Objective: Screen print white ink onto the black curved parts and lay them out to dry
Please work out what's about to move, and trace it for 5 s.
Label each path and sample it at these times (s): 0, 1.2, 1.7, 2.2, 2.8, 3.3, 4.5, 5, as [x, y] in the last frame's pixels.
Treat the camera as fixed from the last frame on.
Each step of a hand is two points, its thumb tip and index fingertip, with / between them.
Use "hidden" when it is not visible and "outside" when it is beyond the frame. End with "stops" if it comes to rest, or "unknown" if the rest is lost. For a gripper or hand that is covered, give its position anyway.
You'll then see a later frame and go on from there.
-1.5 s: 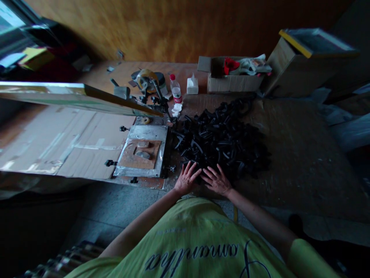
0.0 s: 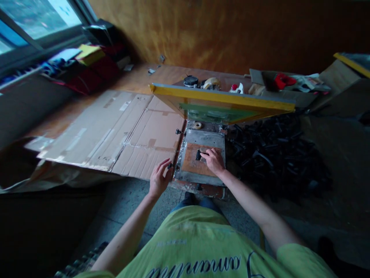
hinged screen printing frame: [213, 108] [202, 157] [202, 155] [202, 155] [202, 155] [209, 134] [212, 108] [212, 108]
small clear squeegee: hidden [202, 140] [192, 140] [198, 160] [199, 158] [205, 113] stops
black curved part: [199, 155] hidden hidden hidden hidden [204, 157] hidden [159, 158]
black curved part: hidden hidden hidden hidden hidden hidden [261, 157] [229, 154]
left hand: [172, 169]/[172, 162] [180, 160]/[176, 152] [181, 161]/[179, 153] [181, 161]/[179, 154] [181, 160]/[179, 154] [163, 124]/[175, 126] unknown
right hand: [205, 157]/[200, 155] [205, 138]/[206, 127] [207, 143]/[208, 141] [206, 162]/[202, 163] [202, 157]/[200, 154] unknown

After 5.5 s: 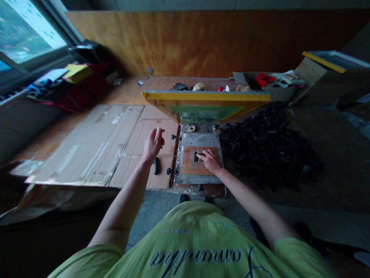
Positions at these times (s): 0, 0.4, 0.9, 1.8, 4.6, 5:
hinged screen printing frame: [202, 108] [203, 120] [199, 156] stops
small clear squeegee: [193, 111] [193, 111] [190, 140] [189, 151] [194, 138] [195, 161]
black curved part: [197, 157] [146, 166] stops
left hand: [158, 123]/[165, 126] [153, 116]/[166, 127] [178, 162]/[175, 155] stops
right hand: [202, 158]/[196, 156] [219, 147]/[216, 145] [199, 143]/[199, 134] [197, 155]/[195, 151] [199, 142]/[199, 131] [204, 160]/[202, 162]

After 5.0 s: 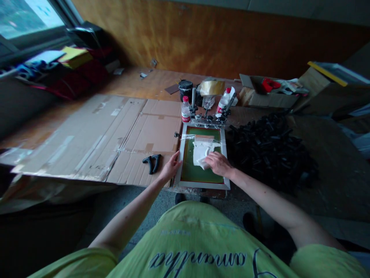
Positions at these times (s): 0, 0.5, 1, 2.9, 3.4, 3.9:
hinged screen printing frame: [202, 156] [208, 143] [215, 125] [219, 116] [203, 156] [203, 155]
small clear squeegee: [205, 162] [206, 156] [210, 109] hidden [203, 141] [204, 154]
right hand: [208, 161]/[207, 163] [204, 158]/[203, 155] [218, 147]/[221, 148] [210, 158]/[204, 156] [205, 144]/[206, 138] [207, 158]/[207, 159]

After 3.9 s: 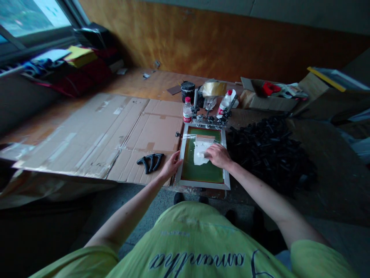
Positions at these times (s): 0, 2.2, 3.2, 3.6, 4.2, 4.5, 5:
hinged screen printing frame: [203, 156] [223, 108] [202, 156] [203, 157] [204, 157] [217, 135] [223, 109]
small clear squeegee: [205, 153] hidden [206, 140] [206, 162] [208, 137] [213, 114] [213, 114]
black curved part: hidden [239, 156] hidden hidden hidden [205, 157] [191, 159]
left hand: [182, 160]/[179, 153] [149, 157]/[145, 164] [183, 160]/[179, 155] [182, 160]/[180, 157] [181, 157]/[179, 152] [170, 122]/[180, 123] [195, 159]/[198, 166]
right hand: [208, 158]/[208, 159] [237, 159]/[237, 156] [208, 142]/[210, 134] [209, 162]/[207, 164] [209, 140]/[210, 129] [231, 135]/[231, 137] [196, 161]/[198, 163]

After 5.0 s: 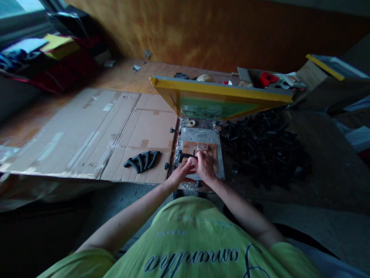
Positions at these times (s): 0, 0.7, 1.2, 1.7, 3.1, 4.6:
hinged screen printing frame: [213, 100] [213, 100] [213, 100] [213, 100] [213, 100] [204, 145]
black curved part: [154, 158] [154, 158] [154, 158] [156, 159] [148, 98] [148, 97]
black curved part: [147, 159] [147, 159] [147, 159] [149, 160] [143, 97] [143, 97]
black curved part: [140, 161] [140, 161] [140, 161] [140, 161] [135, 94] [138, 97]
black curved part: [133, 164] [133, 164] [133, 164] [132, 164] [130, 94] [133, 96]
black curved part: [186, 156] [125, 169] [125, 169] [125, 171] [125, 97] [127, 96]
left hand: [190, 156]/[194, 162] [131, 165]/[137, 175] [154, 165]/[145, 161] [157, 162]/[147, 160] [145, 101]/[141, 98] [172, 133]/[176, 135]
right hand: [192, 158]/[194, 159] [233, 157]/[235, 157] [208, 155]/[205, 150] [202, 154]/[196, 151] [205, 159]/[202, 152] [229, 140]/[224, 137]

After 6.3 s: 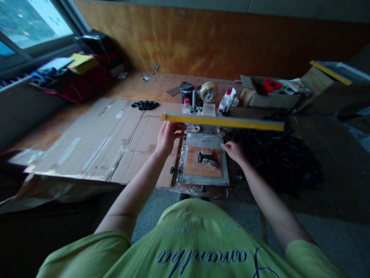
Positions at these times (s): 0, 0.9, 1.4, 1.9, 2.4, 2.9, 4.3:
hinged screen printing frame: [215, 124] [208, 109] [211, 108] [203, 157] [203, 157] [204, 158] [218, 109]
small clear squeegee: [209, 110] [209, 110] [209, 110] [209, 110] [210, 159] [205, 140] hidden
black curved part: [205, 157] [178, 160] [162, 162] stops
black curved part: hidden [246, 165] [202, 157] hidden hidden hidden [154, 161]
right hand: [217, 149]/[221, 151] [247, 170]/[243, 168] [206, 159]/[201, 157] [213, 140]/[216, 129] [209, 162]/[207, 163] [205, 144]/[203, 136] [241, 157]/[241, 154]

